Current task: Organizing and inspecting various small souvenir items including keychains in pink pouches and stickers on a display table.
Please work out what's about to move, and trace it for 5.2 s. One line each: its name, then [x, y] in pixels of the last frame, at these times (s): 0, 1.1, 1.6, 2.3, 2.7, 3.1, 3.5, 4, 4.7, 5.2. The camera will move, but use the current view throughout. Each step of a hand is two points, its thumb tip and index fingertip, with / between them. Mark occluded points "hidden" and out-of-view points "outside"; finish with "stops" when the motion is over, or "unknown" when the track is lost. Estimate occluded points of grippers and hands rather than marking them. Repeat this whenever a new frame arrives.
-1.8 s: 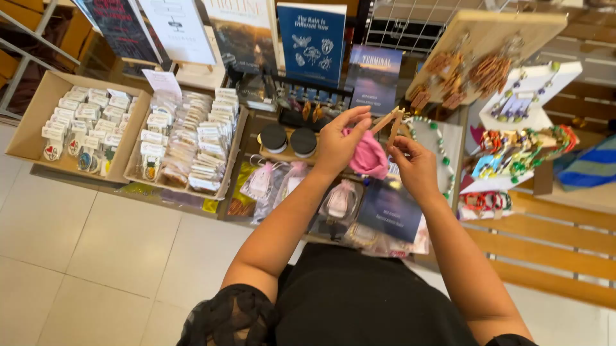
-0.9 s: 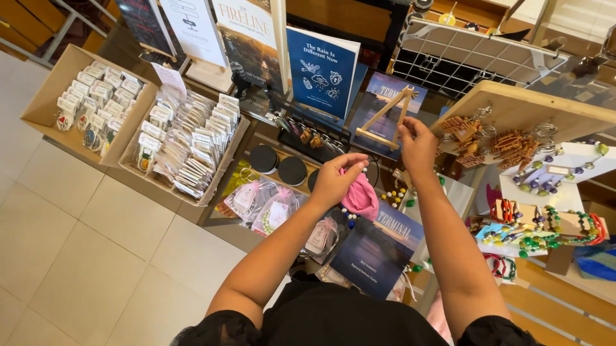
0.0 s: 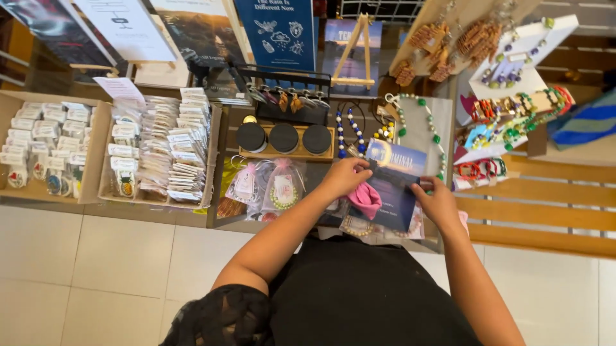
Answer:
pink cleaning cloth: [365, 200] [378, 149] [377, 119] [357, 175] [331, 136] [336, 111] [338, 111] [363, 142] [383, 183] [371, 153]
Terminal paperback book: [390, 185] [377, 164] [365, 166] [394, 125] [394, 132] [373, 157] [364, 133] [370, 137] [401, 129] [411, 121]
left hand: [371, 174]/[367, 166] [375, 168]/[373, 138] [371, 131]/[372, 103] [348, 185]/[363, 172] [320, 145]/[318, 118] [338, 117]/[343, 102] [344, 131]/[354, 117] [358, 158]/[354, 128] [372, 195]/[386, 176] [362, 165]/[360, 137]
right hand: [413, 187]/[422, 179] [405, 163]/[404, 145] [389, 162]/[386, 144] [426, 135]/[429, 118] [429, 139]/[428, 125] [407, 146]/[400, 133] [369, 143]/[397, 111] [388, 146]/[372, 134] [430, 139]/[418, 124] [428, 139]/[427, 121]

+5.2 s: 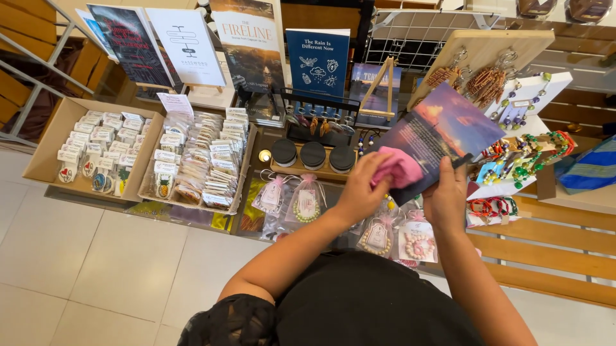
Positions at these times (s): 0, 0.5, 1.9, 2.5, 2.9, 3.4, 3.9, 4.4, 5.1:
pink cleaning cloth: [397, 167] [387, 175] [366, 75] [359, 86] [362, 86] [363, 84] [380, 95] [377, 127] [379, 132]
Terminal paperback book: [433, 141] [406, 121] [395, 74] [381, 86] [383, 84] [385, 80] stops
left hand: [388, 178]/[388, 153] [398, 185]/[390, 152] [365, 87]/[359, 54] [367, 85]/[354, 60] [369, 87]/[364, 71] [370, 85]/[371, 75] [386, 105]/[378, 73] [382, 133]/[376, 107] [383, 140]/[377, 114]
right hand: [448, 160]/[446, 145] [397, 178]/[399, 156] [425, 79]/[424, 72] [409, 89]/[409, 81] [411, 86]/[412, 80] [410, 89]/[413, 77] [400, 118]/[401, 113] [387, 105]/[387, 110] [385, 105]/[386, 109]

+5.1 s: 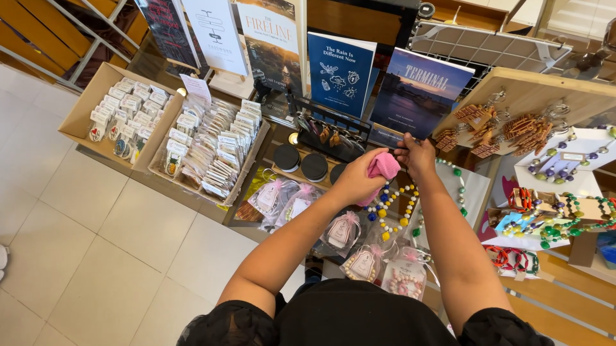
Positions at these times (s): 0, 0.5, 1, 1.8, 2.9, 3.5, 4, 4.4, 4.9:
pink cleaning cloth: [383, 169] [381, 172] [366, 182] [365, 215] [333, 254] [379, 337] outside outside [328, 329]
left hand: [385, 179]/[386, 149] [384, 182]/[384, 152] [369, 192]/[369, 163] [366, 227]/[374, 196] [321, 271]/[328, 234] [367, 330]/[359, 314] outside outside/[376, 328] [318, 322]/[323, 314]
right hand: [407, 133]/[408, 137] [409, 133]/[408, 137] [409, 134]/[411, 139] [405, 192]/[404, 185] [343, 262]/[345, 250] outside/[398, 329] outside/[398, 344] outside/[411, 342] [331, 329]/[339, 307]

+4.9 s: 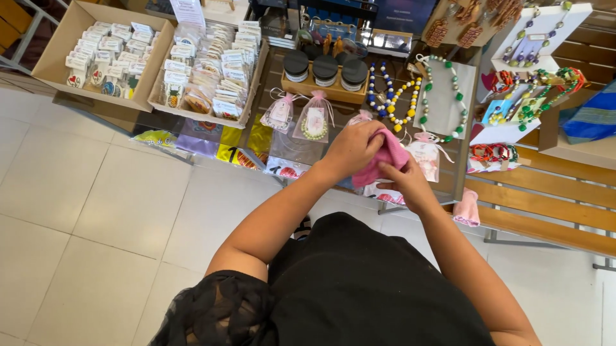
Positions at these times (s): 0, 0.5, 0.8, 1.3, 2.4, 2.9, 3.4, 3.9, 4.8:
pink cleaning cloth: [385, 157] [374, 138] [360, 125] [345, 129] [333, 156] [361, 146] [377, 142] [407, 155] [441, 176]
pouch with pink bracelet on white card: [423, 160] [423, 160] [423, 160] [423, 160] [423, 160] [423, 160] [423, 160] [424, 157] [485, 163]
left hand: [383, 136]/[383, 133] [356, 143]/[359, 133] [345, 141]/[349, 130] [338, 122]/[333, 97] [341, 139]/[342, 122] [345, 126]/[353, 120] [379, 156]/[377, 119] [401, 166]/[404, 138] [428, 179]/[439, 169]
right hand: [384, 165]/[385, 149] [375, 143]/[376, 133] [358, 148]/[361, 120] [353, 140]/[359, 120] [330, 160]/[344, 142] [370, 148]/[374, 144] [384, 148]/[377, 144] [434, 153]/[449, 145] [514, 166]/[513, 164]

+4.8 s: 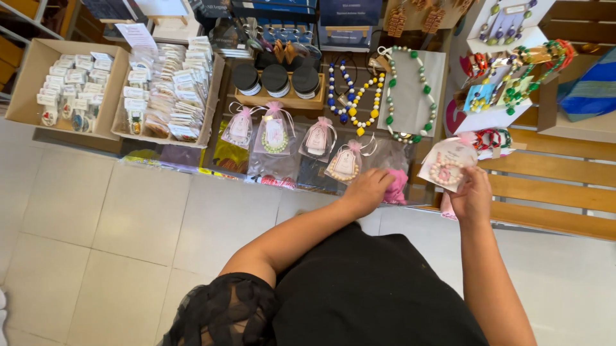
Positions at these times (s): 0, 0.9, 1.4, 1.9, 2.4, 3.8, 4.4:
pink cleaning cloth: [395, 185] [383, 147] [304, 163] [296, 172] [325, 176] [272, 172] [283, 167]
pouch with pink bracelet on white card: [448, 164] [411, 173] [396, 166] stops
pink pouch with beige bracelet: [345, 162] [345, 162] [345, 162] [329, 159] [360, 163] [345, 172] [345, 172]
left hand: [383, 190]/[392, 179] [373, 153]/[377, 134] [295, 170]/[297, 150] [284, 182]/[293, 166] [313, 184]/[324, 171] [265, 183]/[268, 166] [276, 177]/[281, 164]
right hand: [471, 169]/[469, 166] [429, 175]/[436, 168] [407, 168]/[423, 154] [326, 167]/[345, 157] [362, 169]/[370, 170] [315, 149]/[326, 143] [323, 141]/[328, 142]

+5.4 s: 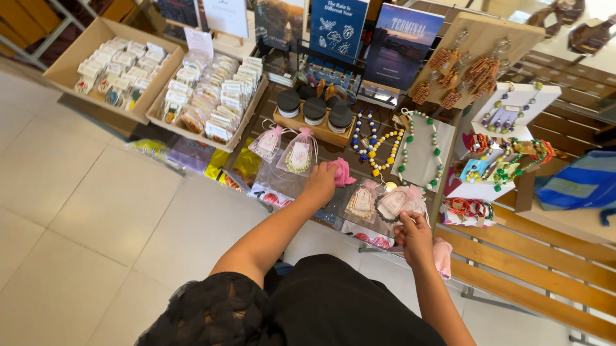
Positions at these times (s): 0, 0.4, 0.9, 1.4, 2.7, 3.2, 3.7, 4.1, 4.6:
pink cleaning cloth: [340, 173] [329, 197] [306, 191] [275, 184] [261, 177] [262, 175] [287, 147] [290, 154] [259, 173]
pink pouch with dark bracelet: [396, 202] [358, 188] [350, 180] [327, 172] [327, 159] stops
pink pouch with green bracelet: [299, 154] [299, 154] [299, 154] [299, 154] [298, 156] [311, 156] [316, 164] [313, 173] [304, 161]
left hand: [330, 179]/[335, 168] [319, 206]/[326, 192] [294, 199]/[303, 182] [261, 188]/[271, 176] [250, 181]/[258, 166] [253, 183]/[258, 166] [280, 150]/[284, 141] [280, 160]/[287, 151] [249, 177]/[256, 163]
right hand: [404, 214]/[405, 215] [368, 198]/[369, 198] [359, 189]/[360, 189] [334, 177]/[339, 175] [297, 159]/[308, 158] [318, 159]/[320, 159] [324, 165]/[318, 157] [310, 176]/[312, 170] [300, 165]/[309, 157]

